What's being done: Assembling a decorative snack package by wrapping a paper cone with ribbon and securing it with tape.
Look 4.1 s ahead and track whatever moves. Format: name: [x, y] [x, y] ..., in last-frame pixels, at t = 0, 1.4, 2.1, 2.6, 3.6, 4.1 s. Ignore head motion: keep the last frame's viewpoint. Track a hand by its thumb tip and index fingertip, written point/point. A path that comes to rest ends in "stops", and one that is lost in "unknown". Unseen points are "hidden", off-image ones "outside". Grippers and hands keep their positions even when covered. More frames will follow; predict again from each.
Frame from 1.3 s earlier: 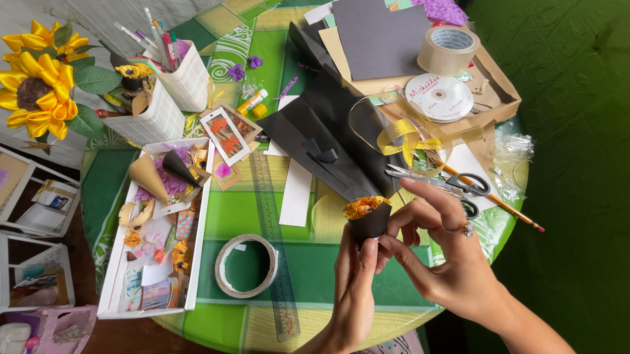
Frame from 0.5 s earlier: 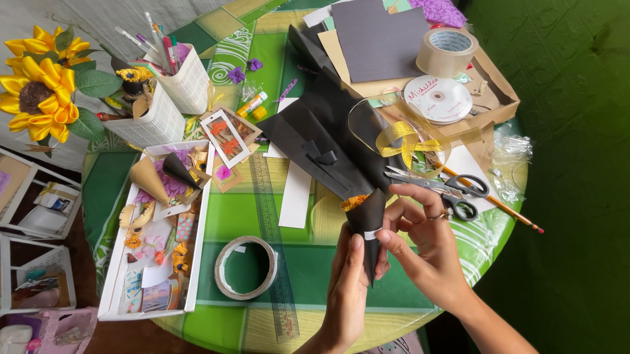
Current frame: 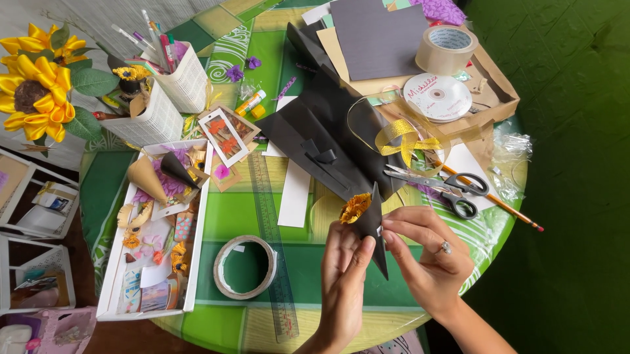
black paper cone with mini sunflowers: [370, 225] [365, 224] [381, 230] [373, 227] [263, 240] [261, 243]
left hand: [372, 241]/[368, 222] [376, 252]/[360, 231] [384, 260]/[368, 237] [374, 256]/[365, 234] [255, 250]/[273, 230] [251, 254]/[273, 241]
right hand: [385, 233]/[387, 226] [381, 246]/[385, 237] [392, 245]/[400, 251] [387, 251]/[392, 245] [404, 252]/[399, 251] [379, 250]/[376, 244]

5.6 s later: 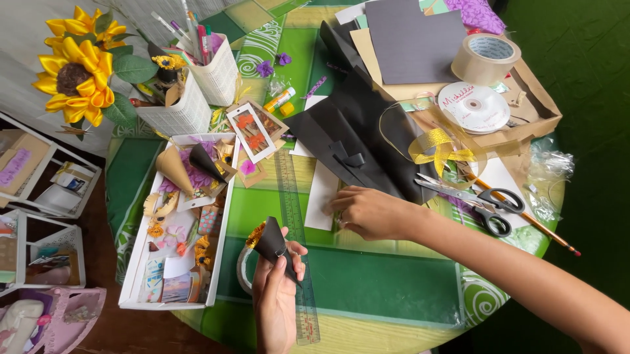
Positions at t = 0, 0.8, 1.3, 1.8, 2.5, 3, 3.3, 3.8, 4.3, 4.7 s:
black paper cone with mini sunflowers: [273, 245] [335, 174] [341, 172] [323, 170] [350, 180] [372, 182] [374, 183] [379, 192] stops
short strip of gold ribbon: [338, 208] [388, 201] [382, 177] [364, 171] [396, 197] [390, 213] [388, 207] [385, 197] stops
left hand: [280, 260]/[286, 232] [378, 197]/[355, 168] [374, 191]/[362, 174] [355, 189]/[349, 174] [349, 207]/[357, 178] [383, 228]/[384, 199] [392, 241]/[390, 199] [371, 200]/[403, 210] [376, 198]/[397, 217] [366, 196]/[393, 187]
right hand: [342, 228]/[347, 231] [387, 200]/[388, 160] [380, 179]/[384, 143] [374, 206]/[375, 204] [406, 194]/[406, 193] [396, 214]/[380, 222] [391, 213]/[384, 210] [395, 206]/[405, 205] [394, 205]/[404, 202] [405, 201]/[416, 196]

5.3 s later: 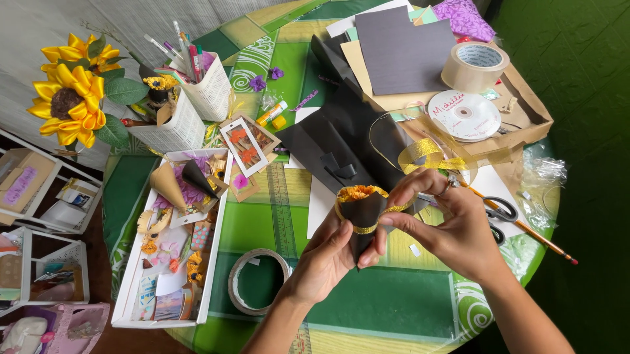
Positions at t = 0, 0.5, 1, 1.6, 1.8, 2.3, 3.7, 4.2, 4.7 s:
black paper cone with mini sunflowers: [361, 216] [364, 218] [381, 227] [352, 209] [364, 224] [364, 277] [362, 292] [362, 302] [368, 314]
short strip of gold ribbon: [364, 229] [365, 234] [354, 210] [347, 217] [364, 235] [358, 289] [360, 289] [363, 294] [370, 301]
left hand: [349, 222]/[378, 204] [351, 225]/[377, 206] [373, 245]/[359, 235] [367, 218]/[343, 206] [371, 239]/[357, 227] [368, 300]/[363, 274] [372, 298]/[365, 285] [367, 306]/[364, 310] [367, 313]/[366, 318]
right hand: [383, 220]/[398, 211] [390, 202]/[386, 191] [378, 206]/[367, 175] [372, 240]/[382, 223] [372, 251]/[376, 237] [374, 299]/[367, 282] [373, 296]/[364, 283] [369, 291]/[364, 287] [375, 296]/[378, 300]

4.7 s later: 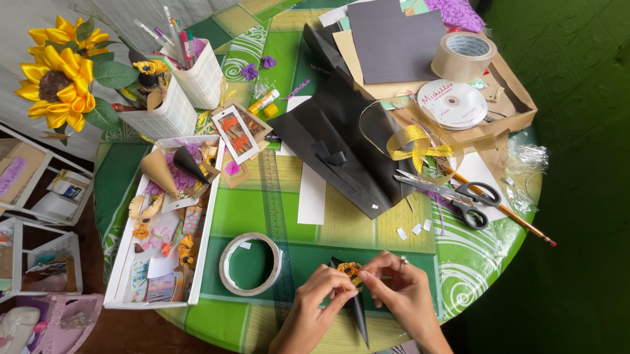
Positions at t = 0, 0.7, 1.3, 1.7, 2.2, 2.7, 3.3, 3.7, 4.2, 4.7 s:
short strip of gold ribbon: [355, 280] [348, 284] [351, 291] [350, 297] [353, 292] [354, 278] [353, 284] [349, 295] [347, 288] [348, 289]
left hand: [352, 291]/[352, 295] [353, 289]/[351, 285] [348, 291]/[351, 287] [346, 310]/[350, 302] [353, 297]/[346, 288] [339, 283]/[340, 282] [338, 288]/[335, 297] [356, 298]/[347, 300] [352, 295]/[351, 298] [351, 298]/[357, 292]
right hand: [361, 276]/[363, 279] [356, 309]/[352, 301] [360, 290]/[350, 283] [357, 302]/[346, 289] [360, 292]/[360, 291] [369, 279]/[371, 273] [371, 285]/[371, 282] [360, 295]/[364, 288] [361, 293]/[360, 294] [363, 295]/[359, 291]

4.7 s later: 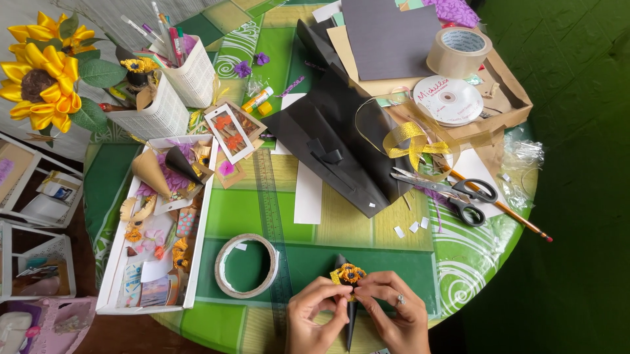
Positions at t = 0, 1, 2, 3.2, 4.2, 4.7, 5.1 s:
short strip of gold ribbon: [345, 290] [353, 293] [356, 297] [352, 298] [357, 301] [352, 290] [349, 284]
left hand: [348, 299]/[354, 292] [358, 300]/[362, 300] [349, 299]/[341, 302] [349, 304]/[330, 309] [353, 297]/[342, 318] [346, 294]/[350, 287] [351, 298]/[359, 289]
right hand: [360, 296]/[356, 292] [360, 292]/[358, 292] [369, 311]/[368, 313] [370, 302]/[359, 291] [360, 301]/[362, 305] [364, 294]/[358, 290] [361, 298]/[356, 287]

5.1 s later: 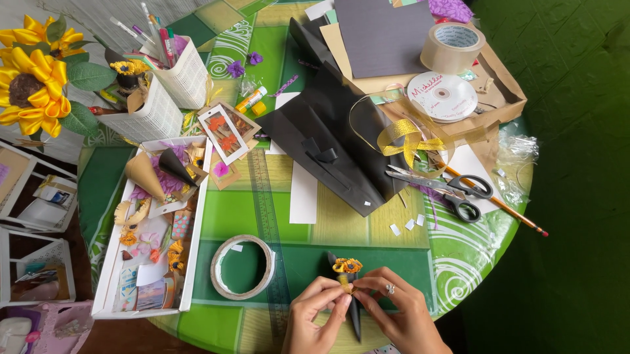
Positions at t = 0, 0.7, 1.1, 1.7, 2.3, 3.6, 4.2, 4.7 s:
short strip of gold ribbon: [345, 284] [345, 280] [346, 280] [352, 295] hidden [354, 293] [352, 293] [351, 287]
left hand: [348, 297]/[356, 288] [342, 288]/[337, 295] [347, 289]/[349, 285] [357, 300]/[359, 286] [361, 305]/[359, 308] [354, 292]/[345, 300] [355, 293]/[346, 298] [350, 296]/[340, 298]
right hand: [358, 298]/[353, 286] [362, 291]/[358, 288] [362, 293]/[358, 288] [359, 297]/[354, 291] [355, 297]/[349, 296] [365, 302]/[363, 300] [364, 296]/[360, 291] [368, 294]/[360, 288]

